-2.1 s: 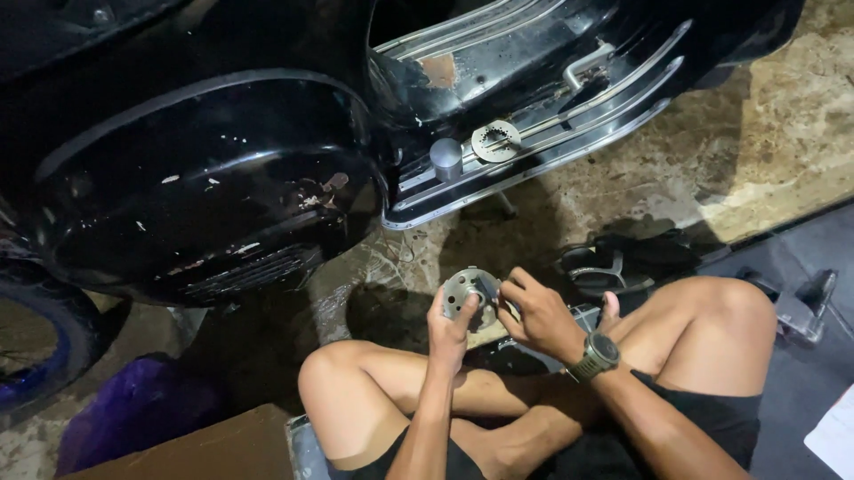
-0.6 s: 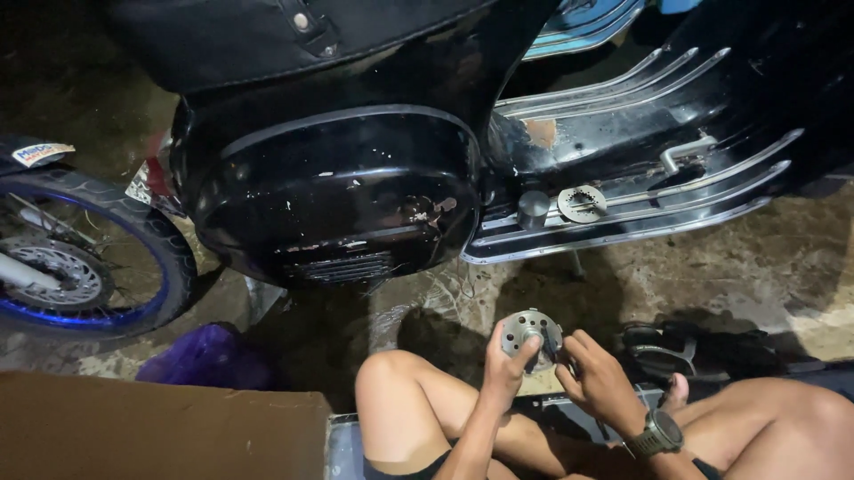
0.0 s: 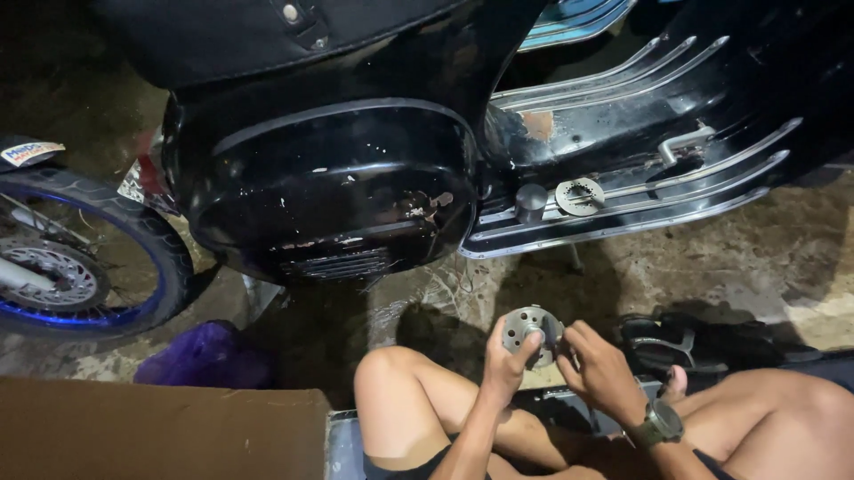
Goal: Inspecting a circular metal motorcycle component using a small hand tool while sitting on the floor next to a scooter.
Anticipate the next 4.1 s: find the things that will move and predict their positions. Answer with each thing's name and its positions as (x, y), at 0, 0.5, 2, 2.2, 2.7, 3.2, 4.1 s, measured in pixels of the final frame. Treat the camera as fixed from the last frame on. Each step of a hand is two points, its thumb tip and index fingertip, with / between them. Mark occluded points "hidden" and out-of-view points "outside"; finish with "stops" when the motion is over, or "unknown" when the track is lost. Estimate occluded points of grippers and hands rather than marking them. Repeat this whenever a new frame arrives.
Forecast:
left hand: (535, 339)/(528, 316) (540, 334)/(527, 317) (534, 336)/(506, 311) (540, 340)/(515, 313) (535, 335)/(518, 317) (546, 347)/(519, 316) (545, 341)/(527, 328)
right hand: (564, 360)/(565, 345) (556, 356)/(564, 355) (557, 365)/(562, 363) (555, 353)/(562, 354) (557, 365)/(563, 364) (556, 351)/(559, 349) (559, 359)/(565, 359)

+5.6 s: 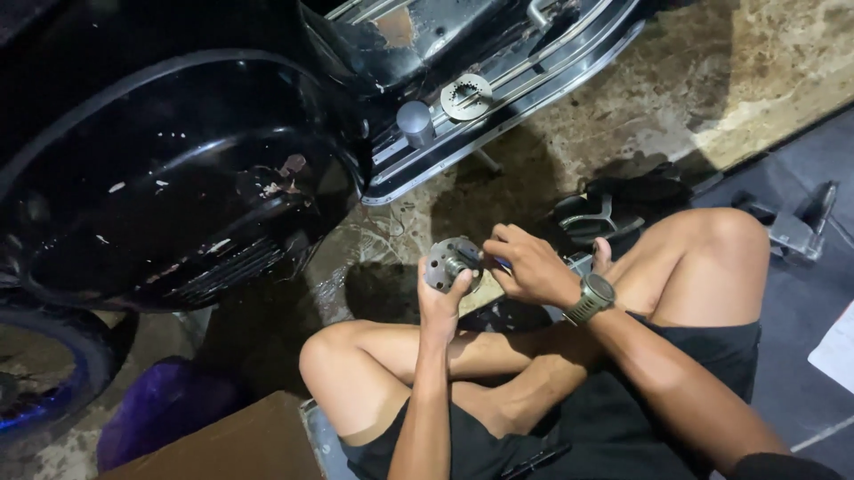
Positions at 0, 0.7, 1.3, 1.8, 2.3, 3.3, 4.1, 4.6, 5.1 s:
blue toothbrush with dark bristles: (490, 263) (501, 256) (504, 252) (509, 249) (509, 250) (509, 248) (504, 247) (505, 250) (512, 237)
left hand: (475, 270)/(450, 259) (476, 268)/(451, 257) (489, 270)/(464, 254) (486, 271)/(461, 255) (475, 269)/(452, 257) (473, 265)/(447, 258) (499, 277)/(470, 251) (496, 277)/(467, 251) (482, 272)/(459, 249)
right hand: (495, 271)/(497, 268) (508, 267)/(504, 266) (502, 263)/(501, 261) (504, 256)/(506, 254) (507, 259)/(509, 258) (505, 254)/(506, 248) (496, 261)/(501, 258) (500, 260)/(502, 258) (506, 240)/(503, 233)

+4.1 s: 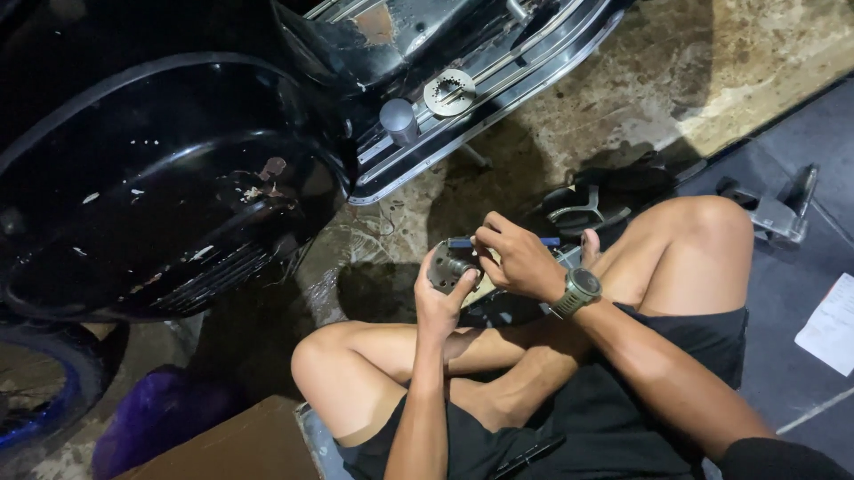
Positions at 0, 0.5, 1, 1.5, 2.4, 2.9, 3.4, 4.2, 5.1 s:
round perforated metal clutch plate: (454, 267) (454, 263) (451, 261) (453, 260) (466, 263) (469, 264) stops
left hand: (485, 273)/(455, 248) (482, 273)/(453, 248) (467, 269)/(444, 247) (469, 269)/(444, 246) (493, 271)/(455, 249) stops
right hand: (482, 257)/(486, 254) (485, 256)/(487, 254) (490, 236)/(486, 229) (484, 248)/(482, 236) (487, 251)/(489, 241) (493, 249)/(497, 242) (498, 249)/(501, 246) stops

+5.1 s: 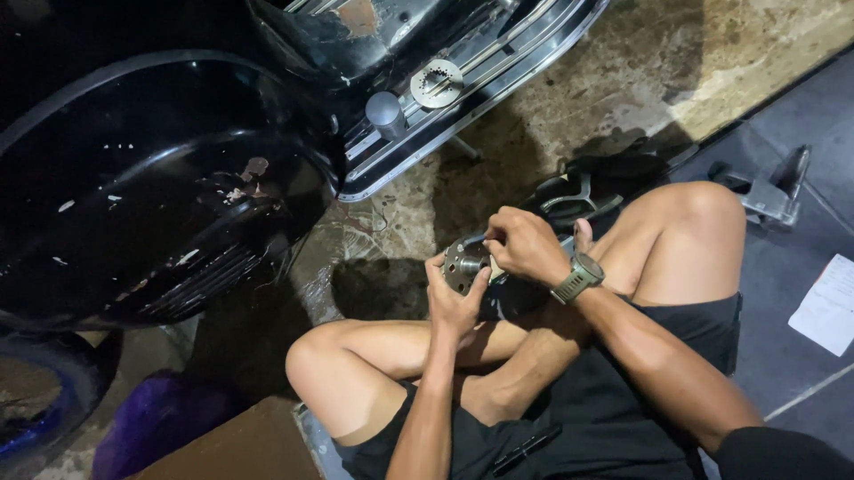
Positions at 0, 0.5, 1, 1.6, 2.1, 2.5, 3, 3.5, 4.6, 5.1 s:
round perforated metal clutch plate: (466, 264) (467, 267) (469, 267) (469, 267) (469, 268) (468, 267) (462, 263) (456, 263) (449, 264) (449, 264)
blue toothbrush with dark bristles: (482, 239) (478, 243) (477, 243) (476, 246) (476, 246) (484, 243) (503, 215) (499, 227) (476, 247) (471, 245)
left hand: (491, 271)/(454, 256) (494, 273)/(454, 255) (493, 274)/(457, 257) (492, 276)/(456, 256) (493, 276)/(459, 258) (491, 276)/(459, 256) (480, 271)/(449, 252) (471, 268)/(441, 250) stops
right hand: (492, 245)/(496, 243) (488, 250)/(493, 248) (486, 253)/(489, 248) (486, 258)/(486, 253) (489, 254)/(487, 251) (481, 254)/(482, 248) (497, 223)/(494, 215) (492, 229)/(486, 222) (479, 252)/(485, 248) (472, 254)/(480, 251)

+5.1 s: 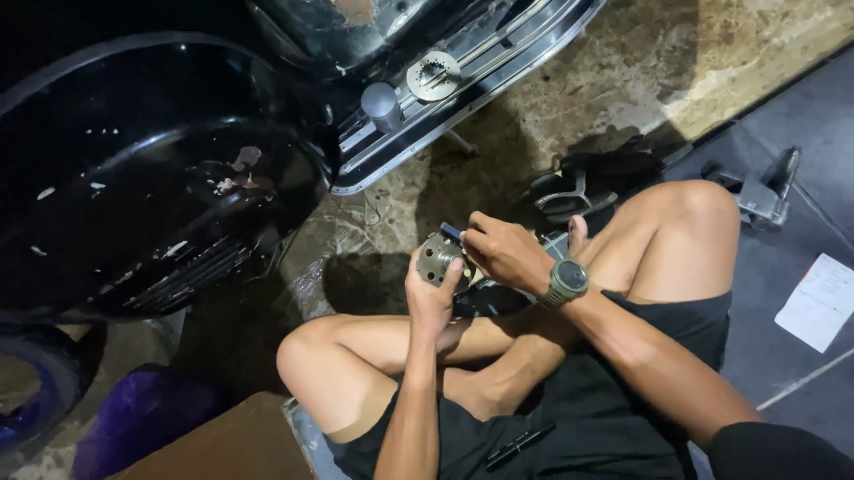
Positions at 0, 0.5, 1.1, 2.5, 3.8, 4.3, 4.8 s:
blue toothbrush with dark bristles: (467, 241) (469, 244) (485, 225) (471, 241) (484, 233) (496, 217) (482, 235)
right hand: (468, 250)/(476, 247) (471, 252)/(478, 253) (479, 227)/(476, 218) (465, 246)/(467, 242) (480, 246)/(473, 241) (489, 220)/(478, 211) (484, 247)/(484, 242)

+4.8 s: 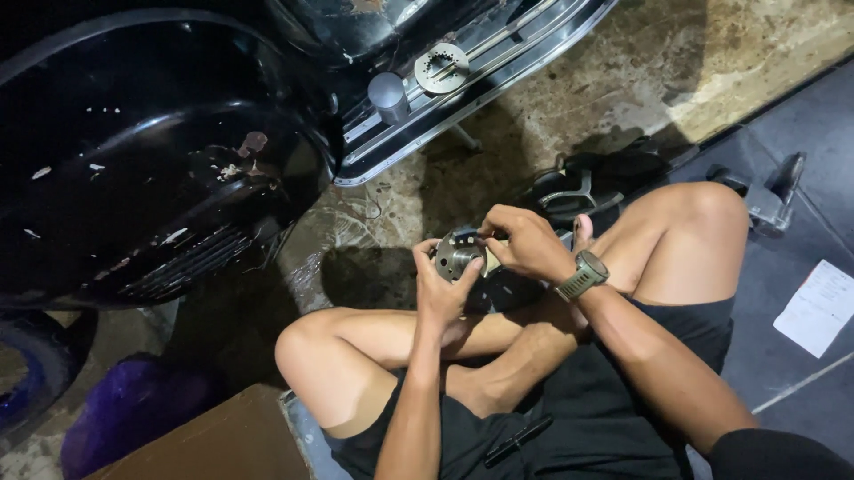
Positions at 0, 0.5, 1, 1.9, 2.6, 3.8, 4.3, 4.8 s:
blue toothbrush with dark bristles: (487, 232) (488, 232) (487, 232) (485, 233) (476, 238) (488, 233) (472, 239) (471, 240)

